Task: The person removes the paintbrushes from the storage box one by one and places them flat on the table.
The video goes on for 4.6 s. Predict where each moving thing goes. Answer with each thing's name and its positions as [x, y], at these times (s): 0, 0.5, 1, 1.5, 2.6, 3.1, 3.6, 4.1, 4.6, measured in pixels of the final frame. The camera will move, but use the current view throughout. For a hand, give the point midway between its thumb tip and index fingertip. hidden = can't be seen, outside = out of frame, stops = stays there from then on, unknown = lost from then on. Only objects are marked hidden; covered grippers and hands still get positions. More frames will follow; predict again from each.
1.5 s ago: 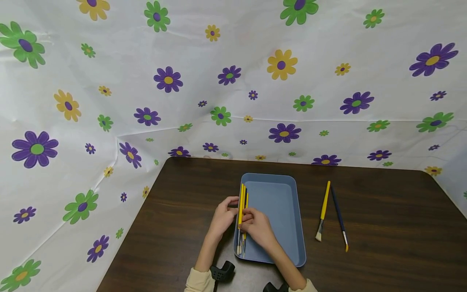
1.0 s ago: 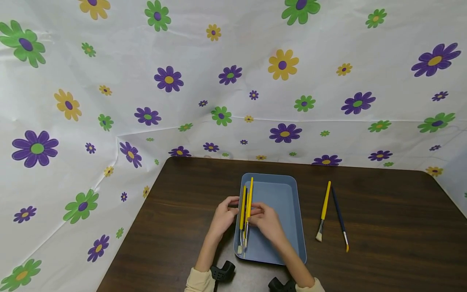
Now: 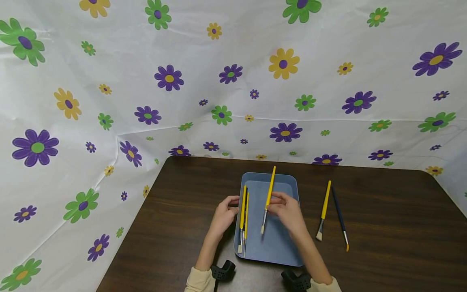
yellow paintbrush with silver ferrule: [269, 200] [281, 197] [295, 194] [303, 193] [332, 195] [338, 200] [347, 210] [348, 217] [350, 217]
right hand: [272, 201] [286, 197] [300, 194] [309, 194] [339, 197] [346, 202] [356, 211] [358, 216] [359, 218]

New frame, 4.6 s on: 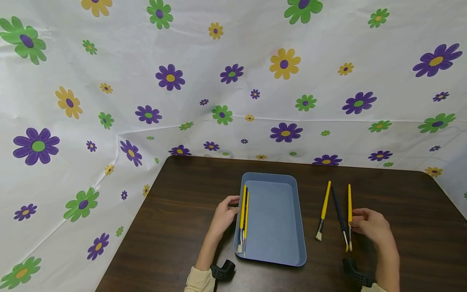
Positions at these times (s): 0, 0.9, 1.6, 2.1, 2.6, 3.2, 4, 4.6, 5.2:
right hand: [359, 218] [359, 219] [360, 217] [361, 213] [355, 207] [332, 198] [296, 198] [284, 201] [269, 207]

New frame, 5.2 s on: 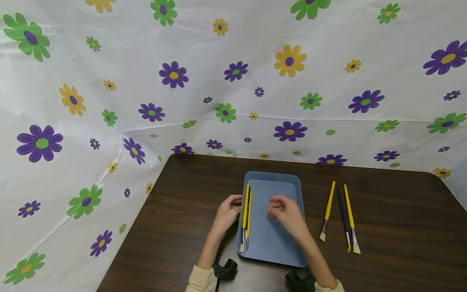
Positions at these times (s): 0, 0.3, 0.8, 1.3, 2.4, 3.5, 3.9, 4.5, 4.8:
thin yellow paintbrush: [249, 221] [249, 221] [249, 221] [249, 221] [246, 220] [252, 217] [252, 215] [262, 206] [272, 201]
right hand: [272, 207] [265, 211] [255, 217] [251, 218] [247, 220] [255, 213] [256, 212] [265, 207] [277, 200]

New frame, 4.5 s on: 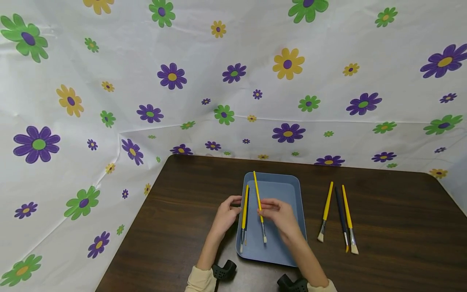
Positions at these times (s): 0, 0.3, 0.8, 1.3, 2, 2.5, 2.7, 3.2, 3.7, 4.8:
thin yellow paintbrush: [260, 208] [270, 202] [290, 196] [304, 193] [320, 192] [333, 193] [341, 194] [348, 197] [351, 199] [361, 210]
right hand: [263, 208] [275, 201] [295, 194] [310, 192] [326, 191] [340, 193] [347, 194] [354, 197] [356, 199] [366, 210]

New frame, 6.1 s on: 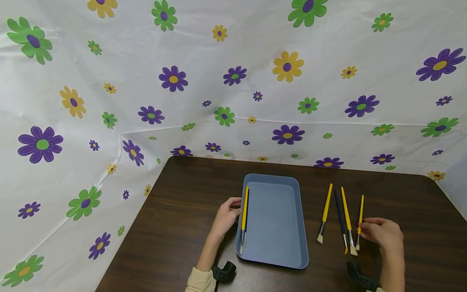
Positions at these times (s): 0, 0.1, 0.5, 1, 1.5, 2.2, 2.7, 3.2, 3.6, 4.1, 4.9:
right hand: [368, 224] [368, 225] [367, 227] [367, 226] [372, 218] [357, 203] [340, 198] [317, 197] [298, 201] [280, 206] [258, 217]

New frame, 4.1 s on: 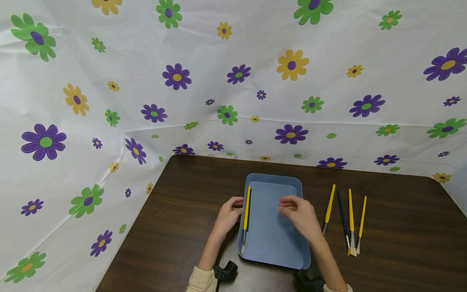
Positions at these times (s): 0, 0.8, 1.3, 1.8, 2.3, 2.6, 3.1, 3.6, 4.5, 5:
thick yellow paintbrush with wide bristles: [246, 220] [246, 220] [246, 220] [245, 220] [245, 220] [245, 220] [246, 220] [247, 220] [266, 205] [292, 197]
right hand: [283, 206] [260, 217] [253, 221] [249, 222] [248, 223] [247, 223] [249, 223] [250, 223] [271, 206] [297, 197]

